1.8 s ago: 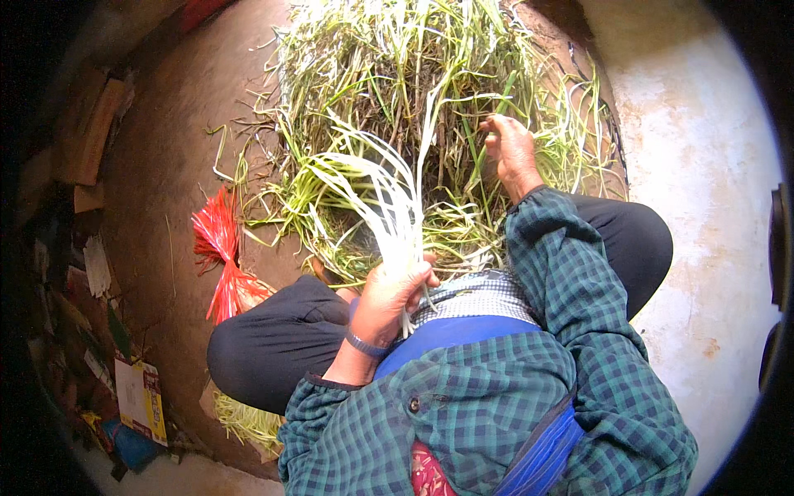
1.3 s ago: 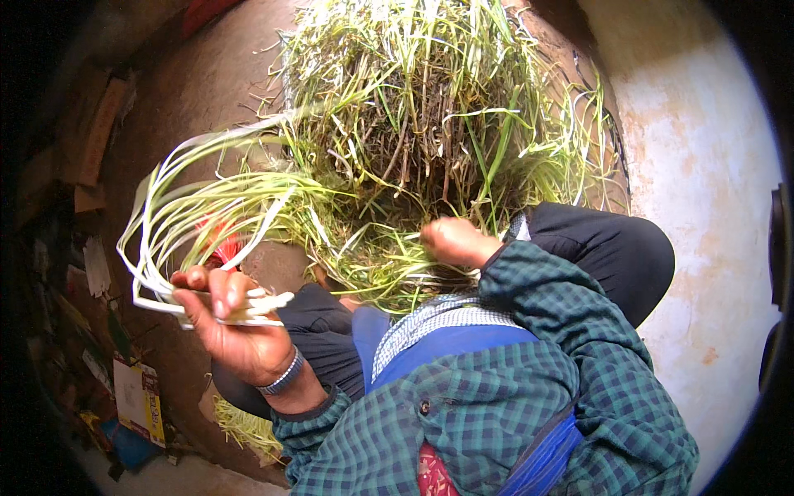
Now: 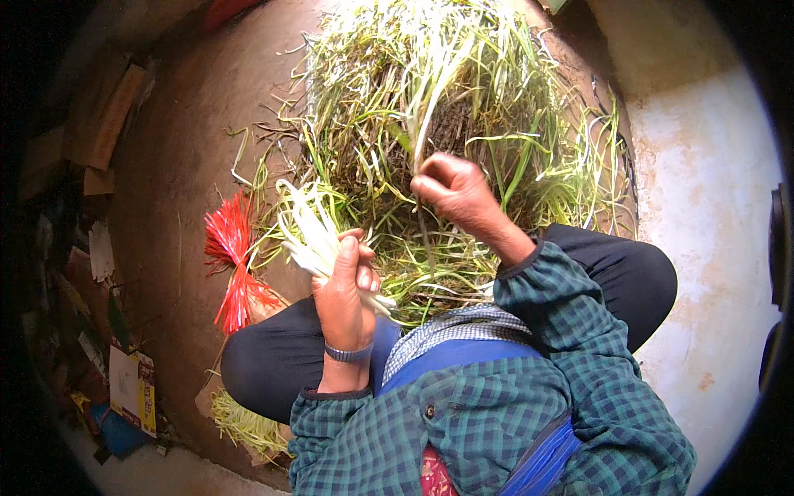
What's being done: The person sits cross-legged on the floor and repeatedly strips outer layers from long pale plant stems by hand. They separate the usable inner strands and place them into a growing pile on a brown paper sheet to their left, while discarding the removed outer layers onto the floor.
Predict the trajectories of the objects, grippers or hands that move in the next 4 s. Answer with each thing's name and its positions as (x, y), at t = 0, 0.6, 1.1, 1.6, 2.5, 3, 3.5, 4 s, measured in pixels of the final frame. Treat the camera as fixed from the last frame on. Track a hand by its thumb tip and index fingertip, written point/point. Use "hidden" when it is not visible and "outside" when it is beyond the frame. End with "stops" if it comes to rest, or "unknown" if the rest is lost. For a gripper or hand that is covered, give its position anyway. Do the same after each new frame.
bunch of peeled pale stems: (316, 242) (346, 206) (367, 200) (374, 203) (353, 210) (386, 189) (380, 199) (351, 200)
long pale stem with dark root: (423, 124) (437, 159) (396, 173) (406, 177) (397, 222) (435, 190) (415, 213) (375, 204)
left hand: (348, 241)/(355, 233) (381, 206)/(389, 208) (406, 217)/(410, 220) (408, 220)/(408, 219) (385, 215)/(389, 209) (426, 206)/(423, 202) (418, 220)/(413, 209) (387, 215)/(384, 212)
right hand: (421, 183)/(427, 187) (454, 245)/(455, 246) (438, 284)/(437, 275) (416, 212)/(408, 206) (422, 236)/(416, 234) (457, 216)/(451, 211) (445, 198)/(433, 192) unknown

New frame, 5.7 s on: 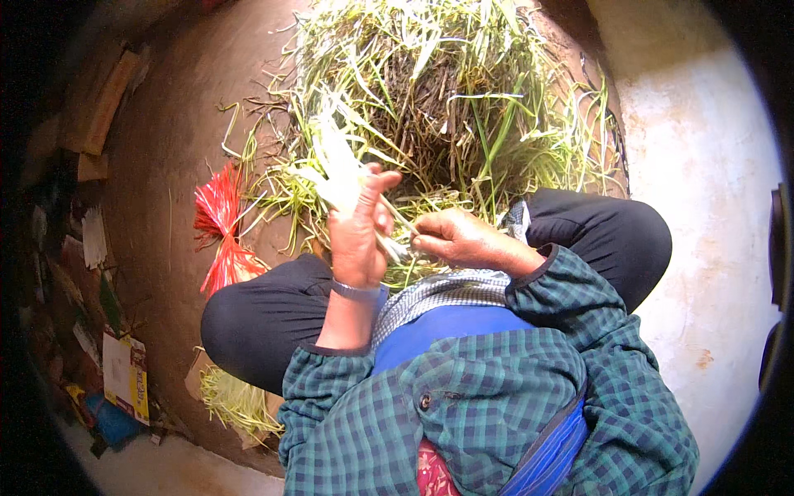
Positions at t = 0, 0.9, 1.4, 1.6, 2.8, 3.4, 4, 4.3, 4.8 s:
bunch of peeled pale stems: (341, 174) (296, 178) (326, 155) (326, 150) (330, 150) (324, 155) (328, 153) (326, 157) (309, 157)
leafy pale stem with dark root: hidden hidden (432, 119) (430, 114) (403, 114) (402, 111) (357, 142) (358, 137) (353, 163)
left hand: (371, 180)/(376, 172) (315, 176)/(326, 165) (355, 162)/(356, 157) (355, 164)/(356, 158) (362, 165)/(362, 156) (357, 165)/(357, 158) (363, 168)/(360, 165) (362, 169)/(358, 162) (342, 161)/(335, 157)
right hand: (416, 245)/(418, 243) (410, 113)/(418, 115) (408, 181)/(411, 177) (418, 149)/(419, 149) (382, 143)/(384, 143) (382, 138)/(383, 143) (375, 211)/(377, 212) (371, 162)/(362, 156) (376, 146)/(365, 151)

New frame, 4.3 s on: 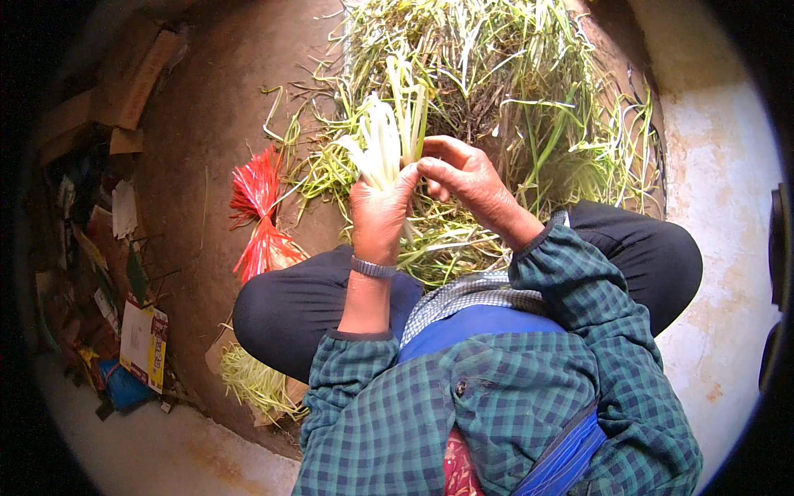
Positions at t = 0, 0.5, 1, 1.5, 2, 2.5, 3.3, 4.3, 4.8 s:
bunch of peeled pale stems: (378, 151) (362, 151) (340, 153) (334, 149) (358, 153) (322, 160) (389, 155) (320, 178) (271, 188)
leafy pale stem with dark root: (412, 134) (407, 161) (388, 153) (385, 154) (414, 152) (377, 166) (417, 156) (385, 207) hidden
left hand: (414, 167)/(410, 159) (396, 158)/(389, 153) (371, 156)/(367, 153) (373, 156)/(365, 148) (395, 162)/(388, 156) (348, 163)/(344, 160) (423, 169)/(427, 167) (345, 172)/(346, 163) (301, 193)/(305, 176)
right hand: (425, 161)/(415, 154) (432, 146)/(419, 150) (429, 179)/(428, 182) (426, 181)/(413, 172) (414, 167)/(406, 172) (547, 85)/(533, 81) (421, 115)/(412, 116) (458, 243)/(450, 224) (467, 136)/(468, 130)

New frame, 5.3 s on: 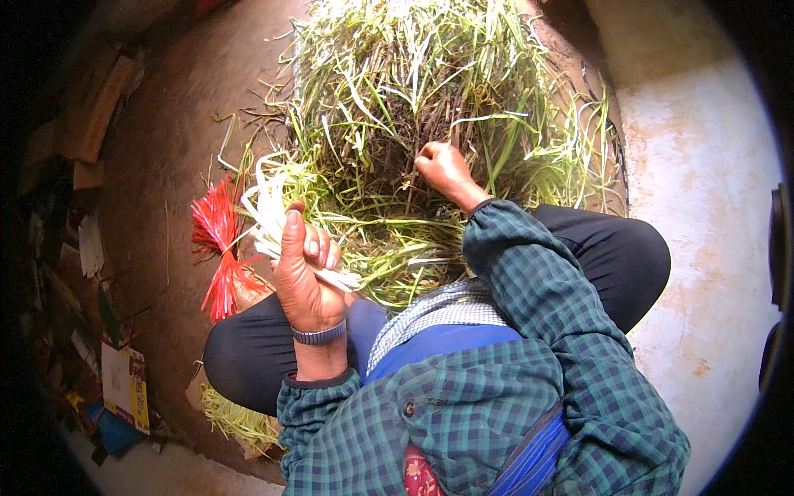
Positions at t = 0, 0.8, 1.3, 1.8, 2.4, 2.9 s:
bunch of peeled pale stems: (270, 219) (287, 210) (310, 189) (307, 191) (309, 194) (295, 207)
clump of unpeeled green stems: (484, 81) (484, 81) (487, 56) (481, 62) (457, 41) (523, 48)
left hand: (289, 217)/(298, 204) (312, 215)/(318, 207) (340, 204)/(345, 198) (340, 207)/(345, 199) (342, 210)/(347, 204) (331, 219)/(340, 209)
right hand: (419, 159)/(422, 160) (498, 62)/(524, 62) (464, 56)/(508, 42) (472, 72)/(483, 56) (435, 49)/(476, 24) (517, 51)/(523, 39)

